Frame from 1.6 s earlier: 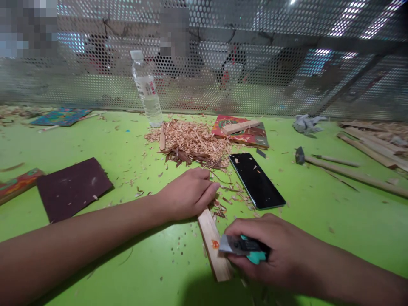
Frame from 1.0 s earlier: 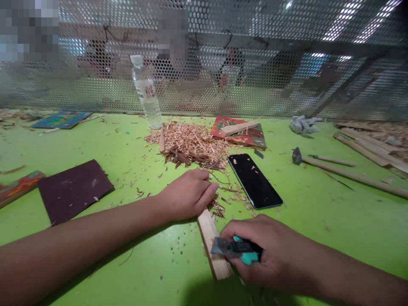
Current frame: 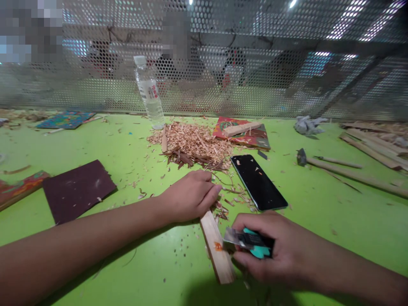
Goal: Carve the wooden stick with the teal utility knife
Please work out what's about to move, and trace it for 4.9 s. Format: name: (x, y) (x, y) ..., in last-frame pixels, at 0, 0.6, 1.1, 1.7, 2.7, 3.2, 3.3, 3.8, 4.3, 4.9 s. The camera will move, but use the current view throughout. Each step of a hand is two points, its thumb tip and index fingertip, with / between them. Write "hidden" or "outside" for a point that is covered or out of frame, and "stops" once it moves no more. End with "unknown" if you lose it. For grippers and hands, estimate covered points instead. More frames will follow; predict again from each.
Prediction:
light wooden stick with orange mark: (212, 236) (213, 235) (206, 236) (219, 238) (219, 251) (214, 234) (214, 227) (219, 224) (211, 258) (217, 253)
teal and black utility knife: (254, 243) (254, 224) (251, 216) (252, 216) (255, 215) (276, 194) (271, 195) (256, 209) (257, 216) (243, 264)
left hand: (223, 188)/(208, 204) (223, 185)/(212, 197) (213, 168)/(212, 187) (197, 149)/(210, 166) (235, 194)/(231, 193) (228, 177)/(224, 174) (226, 170)/(221, 168) (245, 188)/(235, 157) (236, 211)/(219, 197) (230, 196)/(218, 191)
right hand: (239, 258)/(238, 254) (236, 237)/(237, 236) (232, 226)/(236, 229) (229, 220)/(227, 217) (232, 221)/(233, 222) (260, 197)/(263, 170) (250, 198)/(253, 177) (237, 213)/(236, 221) (232, 224)/(236, 228) (243, 277)/(209, 244)

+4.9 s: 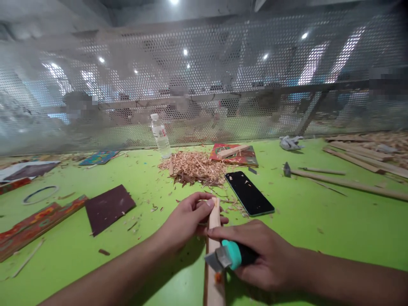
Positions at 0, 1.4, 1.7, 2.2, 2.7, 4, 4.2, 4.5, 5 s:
light wooden stick with orange mark: (214, 248) (211, 215) (211, 215) (210, 213) (209, 211) (209, 211) (210, 211) (209, 211) (204, 203)
teal and black utility knife: (235, 255) (237, 227) (237, 228) (236, 227) (234, 221) (240, 201) (239, 203) (239, 206) (242, 211)
left hand: (220, 200)/(214, 200) (238, 229)/(221, 214) (238, 225)/(222, 216) (235, 224)/(220, 213) (229, 216)/(218, 219) (237, 225)/(223, 221) (239, 231)/(223, 219) (238, 231)/(222, 217) (202, 201)/(215, 213)
right hand: (237, 268)/(207, 239) (232, 237)/(238, 237) (234, 238)/(236, 236) (232, 236)/(227, 223) (232, 230)/(229, 220) (235, 207)/(234, 202) (235, 210)/(234, 206) (234, 213)/(232, 208) (239, 218)/(235, 211)

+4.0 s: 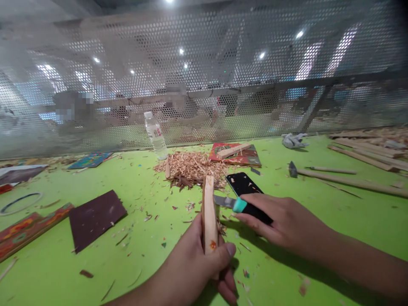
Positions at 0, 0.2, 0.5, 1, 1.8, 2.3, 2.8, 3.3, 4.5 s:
light wooden stick with orange mark: (209, 221) (210, 222) (210, 220) (204, 212) (209, 207) stops
teal and black utility knife: (244, 207) (243, 210) (244, 213) (247, 220) (246, 233) (249, 238) (246, 234) stops
left hand: (244, 241)/(226, 232) (246, 248)/(226, 229) (246, 248)/(224, 227) (201, 209)/(217, 223) (215, 213)/(222, 207) stops
right hand: (239, 215)/(238, 208) (239, 219)/(237, 213) (239, 222)/(236, 215) (245, 229)/(238, 219) (244, 248)/(245, 237) (246, 251)/(248, 242) (243, 247)/(247, 239) (243, 248)/(247, 240) (243, 249)/(244, 238)

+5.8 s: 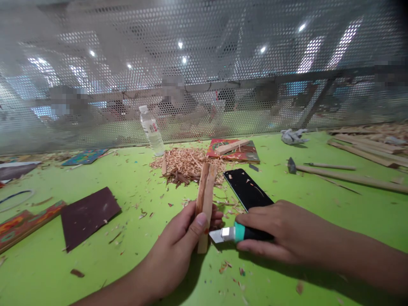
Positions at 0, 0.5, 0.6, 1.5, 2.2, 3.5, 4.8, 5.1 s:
light wooden stick with orange mark: (205, 205) (195, 201) (197, 201) (185, 199) (181, 211) (184, 212) (184, 213) (186, 229)
teal and black utility knife: (244, 233) (244, 228) (244, 229) (244, 220) (243, 218) (247, 202) (245, 231) (248, 249)
left hand: (209, 210)/(217, 206) (196, 201)/(206, 198) (201, 203)/(207, 195) (201, 198)/(190, 196) (202, 210)/(205, 210) (197, 210)/(188, 235) (198, 211)/(194, 235) (197, 225)/(196, 250)
right hand: (239, 245)/(244, 237) (240, 241)/(241, 232) (239, 241)/(241, 232) (239, 229)/(233, 219) (238, 225)/(236, 221) (238, 208)/(246, 212) (236, 232)/(239, 240) (235, 257)/(251, 264)

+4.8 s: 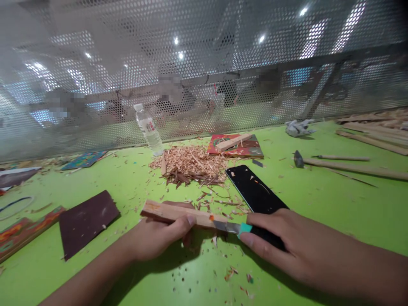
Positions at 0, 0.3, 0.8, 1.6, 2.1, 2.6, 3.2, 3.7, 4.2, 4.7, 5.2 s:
light wooden stick with orange mark: (184, 216) (187, 234) (189, 241) (190, 243) (191, 244) stops
teal and black utility knife: (250, 233) (254, 252) (257, 260) (258, 259) (256, 257) (256, 258) (260, 264) (257, 256) stops
left hand: (198, 215)/(195, 240) (198, 230)/(198, 256) (202, 240)/(199, 269) (204, 243)/(198, 271) stops
right hand: (240, 235)/(244, 242) (241, 263)/(258, 268) (246, 277)/(261, 274) (248, 278)/(265, 275) (246, 270)/(261, 270) (245, 274)/(262, 274) (249, 283)/(269, 280) (246, 272)/(262, 272) (248, 273)/(266, 272) (246, 273)/(266, 274) (244, 273)/(265, 274)

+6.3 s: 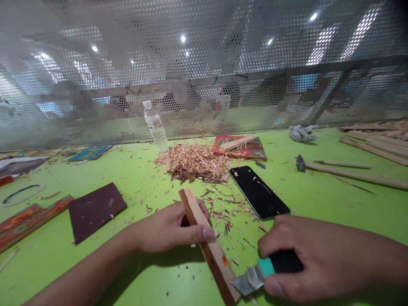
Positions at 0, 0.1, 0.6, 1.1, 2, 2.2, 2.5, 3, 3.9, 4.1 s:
light wooden stick with orange mark: (208, 244) (206, 241) (209, 251) (213, 261) (212, 259) (211, 258) (213, 260) (212, 257) (208, 256) (208, 255)
teal and black utility knife: (269, 266) (270, 267) (268, 238) (255, 213) (252, 221) (250, 224) (250, 236) (248, 234) (252, 202) (252, 222)
left hand: (218, 236)/(204, 232) (217, 231)/(203, 229) (223, 244)/(219, 231) (224, 239)/(231, 243) (232, 229)/(226, 225) (241, 235)/(228, 230) (248, 238)/(230, 232) (245, 235)/(229, 233) (240, 225)/(226, 236) (244, 230)/(230, 230)

